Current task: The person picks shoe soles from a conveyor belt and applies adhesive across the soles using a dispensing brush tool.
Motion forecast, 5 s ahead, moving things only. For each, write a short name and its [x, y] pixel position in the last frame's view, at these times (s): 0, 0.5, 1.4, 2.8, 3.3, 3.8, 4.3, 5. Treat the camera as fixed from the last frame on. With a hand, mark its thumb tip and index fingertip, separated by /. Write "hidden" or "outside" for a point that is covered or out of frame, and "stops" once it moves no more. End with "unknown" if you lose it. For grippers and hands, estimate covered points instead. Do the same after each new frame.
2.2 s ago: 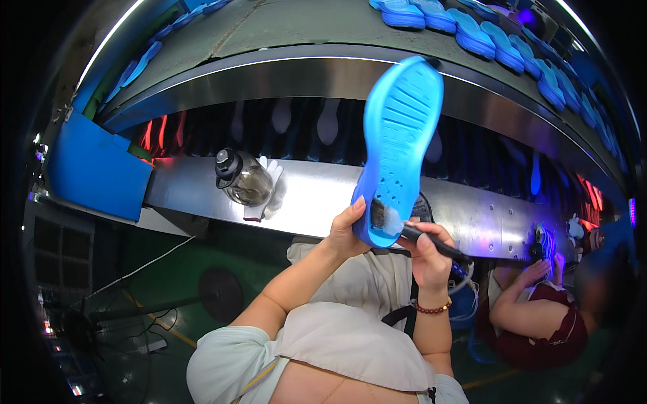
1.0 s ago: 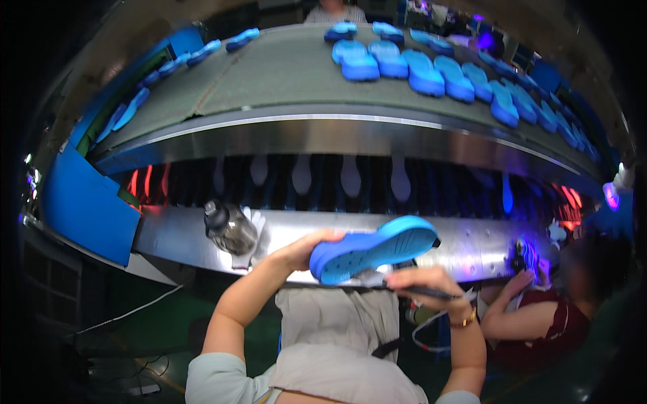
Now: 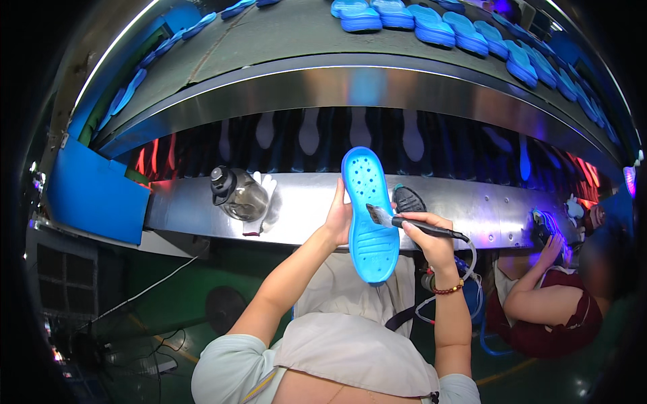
black adhesive dispensing brush: [412, 224] [411, 260] [409, 268] [406, 276] [422, 271] [421, 243] [410, 249] [440, 234]
blue shoe sole: [370, 214] [359, 210] [340, 196] [396, 162] [401, 235] [387, 215] [358, 211] [129, 96]
left hand: [338, 177]/[387, 187] [322, 178]/[375, 179] [295, 175]/[350, 166] [356, 164]/[386, 164] [385, 211]/[397, 224] [354, 196]/[381, 206] [322, 207]/[348, 208] [231, 30]/[248, 32]
right hand: [404, 225]/[403, 214] [392, 261]/[392, 249] [398, 277]/[394, 265] [391, 281]/[385, 270] [417, 276]/[409, 268] [422, 245]/[413, 234] [415, 250]/[408, 245] [457, 236]/[447, 229]

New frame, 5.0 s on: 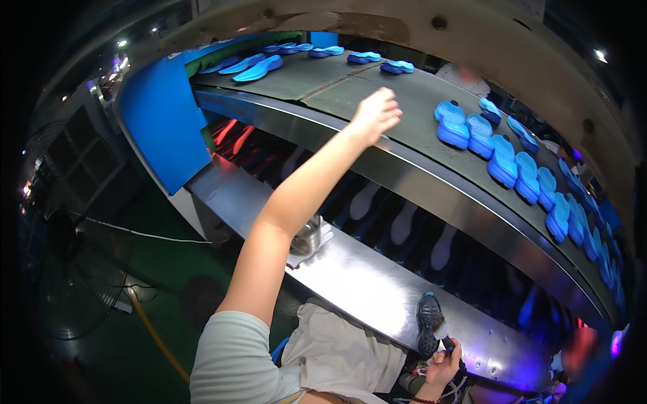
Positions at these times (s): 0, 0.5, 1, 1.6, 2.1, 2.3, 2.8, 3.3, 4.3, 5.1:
black adhesive dispensing brush: [447, 341] [443, 345] [444, 353] [453, 299] [448, 320] [427, 333] [433, 333] [437, 333] [430, 339] [435, 374]
blue shoe sole: [452, 124] [447, 128] [353, 262] [408, 318] [399, 308] [405, 313] [407, 283] [399, 271] [416, 262] [413, 334]
left hand: [387, 89]/[393, 97] [448, 147]/[440, 133] [335, 260]/[369, 262] [390, 287]/[424, 305] [376, 275]/[420, 299] [387, 276]/[426, 295] [378, 259]/[425, 279] [367, 246]/[415, 262] [380, 261]/[426, 274] [414, 318]/[409, 329]
right hand: [460, 348]/[454, 340] [459, 351]/[450, 343] [438, 352]/[443, 342] [445, 294]/[446, 287] [435, 321]/[440, 310] [415, 332]/[418, 322] [425, 336]/[428, 325] [427, 333]/[429, 324] [431, 342]/[431, 331] [427, 378]/[424, 367]

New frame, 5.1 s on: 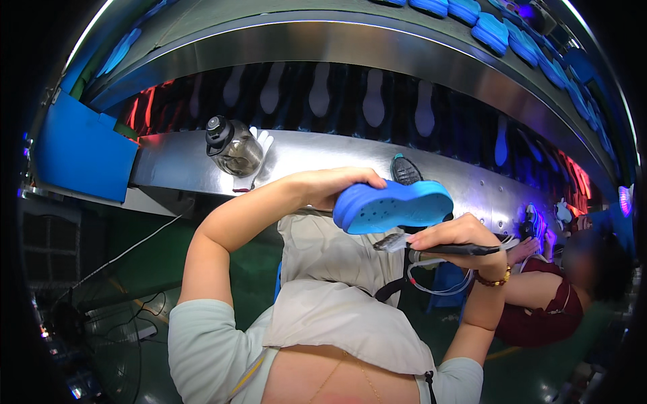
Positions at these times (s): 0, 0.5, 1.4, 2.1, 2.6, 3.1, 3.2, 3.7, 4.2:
black adhesive dispensing brush: [435, 247] [432, 238] [408, 235] [408, 218] [419, 216] [419, 236] [421, 248] [440, 227] [429, 183]
blue shoe sole: [392, 206] [372, 191] [364, 170] [393, 129] [397, 119] [424, 186] [416, 197] [397, 192] [383, 172]
left hand: [384, 187]/[387, 202] [344, 148]/[361, 171] [320, 137]/[383, 138] [351, 146]/[388, 141] [346, 130]/[382, 126] [403, 161]/[417, 172] [399, 171]/[408, 180] [385, 170]/[391, 180] [360, 158]/[383, 167]
right hand: [427, 254]/[418, 242] [424, 243]/[422, 229] [395, 235]/[392, 222] [402, 223]/[403, 207] [411, 222]/[406, 210] [409, 240]/[405, 229] [411, 247]/[403, 238] [433, 234]/[428, 220] [421, 174]/[426, 166]

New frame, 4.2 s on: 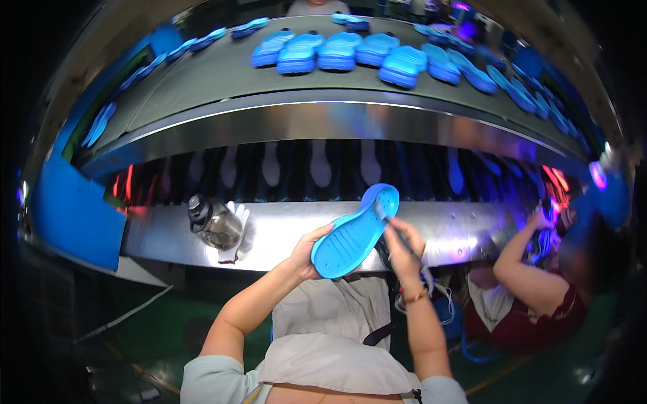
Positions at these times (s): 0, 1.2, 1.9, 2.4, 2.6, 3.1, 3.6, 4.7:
black adhesive dispensing brush: [398, 235] [422, 264] [429, 265] [421, 268] [420, 263] [424, 259] [393, 261] [372, 286]
blue shoe sole: [354, 232] [127, 108] stops
blue shoe sole: [271, 48] [270, 48] [186, 107] [121, 129] [121, 119] [173, 123] [353, 255] [332, 234]
left hand: [330, 223]/[354, 228] [288, 68]/[271, 52] [214, 115]/[199, 116] [150, 121]/[139, 133] [149, 113]/[139, 127] [158, 163]/[166, 151] [315, 233]/[357, 245] [297, 214]/[344, 219]
right hand: [390, 228]/[393, 220] [434, 268]/[421, 266] [439, 271]/[429, 265] [427, 265]/[423, 260] [424, 261]/[420, 256] [420, 255]/[418, 247] [392, 264]/[389, 252] [361, 287]/[360, 280]

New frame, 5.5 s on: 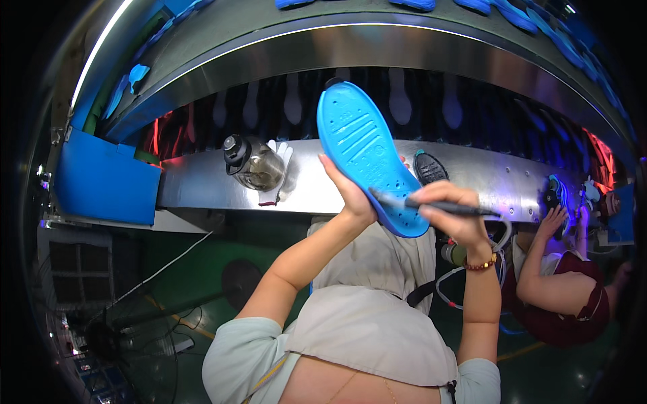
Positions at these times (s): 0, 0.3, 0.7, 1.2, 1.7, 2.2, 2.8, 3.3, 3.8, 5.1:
black adhesive dispensing brush: [433, 205] [431, 217] [440, 233] [439, 201] [455, 240] [461, 235] [440, 195] [427, 247] [431, 231] [438, 249]
blue shoe sole: [370, 160] [358, 148] [354, 139] [395, 119] [435, 189] [399, 198] [396, 191] [375, 173] [374, 159] [433, 190]
left hand: [316, 158]/[384, 144] [302, 149]/[376, 128] [297, 132]/[375, 117] [344, 144]/[403, 134] [404, 169]/[417, 186] [367, 169]/[387, 184] [355, 146]/[414, 156] [318, 136]/[391, 130] [309, 124]/[385, 116] [409, 167]/[424, 181]
right hand: [424, 212]/[420, 197] [425, 226]/[421, 214] [437, 245]/[435, 227] [436, 209]/[433, 194] [445, 250]/[437, 236] [452, 241]/[445, 228] [430, 197]/[428, 184] [409, 250]/[405, 236] [427, 240]/[426, 226] [434, 254]/[424, 246]

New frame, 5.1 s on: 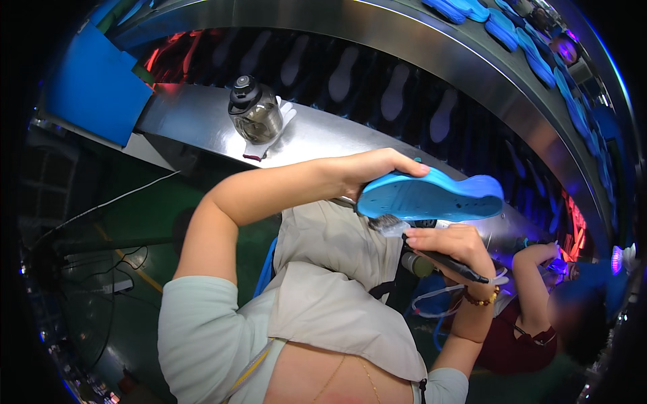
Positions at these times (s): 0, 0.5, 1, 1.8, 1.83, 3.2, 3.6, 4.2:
black adhesive dispensing brush: [430, 250] [460, 237] [457, 194] [442, 217] [441, 218] [456, 235] [464, 225] [459, 144]
blue shoe sole: [430, 197] [409, 196] [403, 178] [393, 177] [393, 177] outside outside hidden
left hand: [431, 168]/[431, 186] [419, 174]/[416, 189] [393, 159]/[409, 167] [377, 174]/[391, 172] [378, 173]/[392, 172] outside outside [457, 46]/[456, 26]
right hand: [423, 254]/[419, 244] [453, 242]/[449, 228] [451, 190]/[457, 178] [441, 207]/[452, 155] [441, 208]/[451, 157] [455, 226]/[468, 201] [460, 214]/[473, 189] [453, 137]/[455, 109]

